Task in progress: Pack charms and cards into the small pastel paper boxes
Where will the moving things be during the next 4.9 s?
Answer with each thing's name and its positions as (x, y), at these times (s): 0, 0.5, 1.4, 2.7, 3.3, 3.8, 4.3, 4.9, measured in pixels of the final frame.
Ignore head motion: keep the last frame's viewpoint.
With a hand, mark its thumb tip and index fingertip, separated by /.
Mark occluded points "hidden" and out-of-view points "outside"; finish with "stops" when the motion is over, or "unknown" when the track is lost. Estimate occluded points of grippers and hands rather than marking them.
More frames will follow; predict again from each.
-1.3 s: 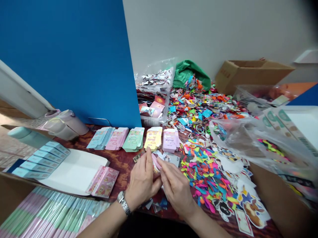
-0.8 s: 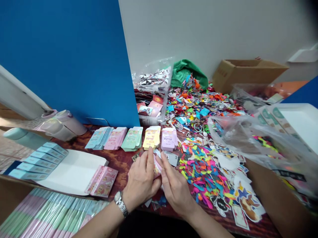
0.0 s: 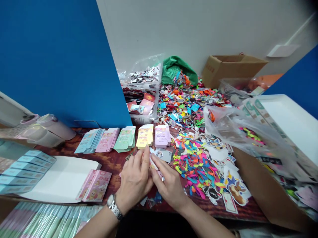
small pink paper box: (155, 165) (142, 172) (144, 162) (161, 167) (157, 162) (158, 164) (162, 162) (159, 163)
left hand: (150, 170)/(147, 147) (152, 178)/(142, 153) (146, 167)/(139, 155) (161, 173)/(154, 155) (156, 169)/(152, 151) (155, 171)/(151, 153) (156, 170)/(156, 151) (158, 169)/(153, 151)
right hand: (156, 167)/(153, 152) (160, 160)/(158, 153) (179, 152)/(173, 148) (183, 139)/(186, 139) (182, 153)/(179, 153) (191, 155)/(190, 156) (184, 157)/(183, 160) (178, 140)/(174, 138)

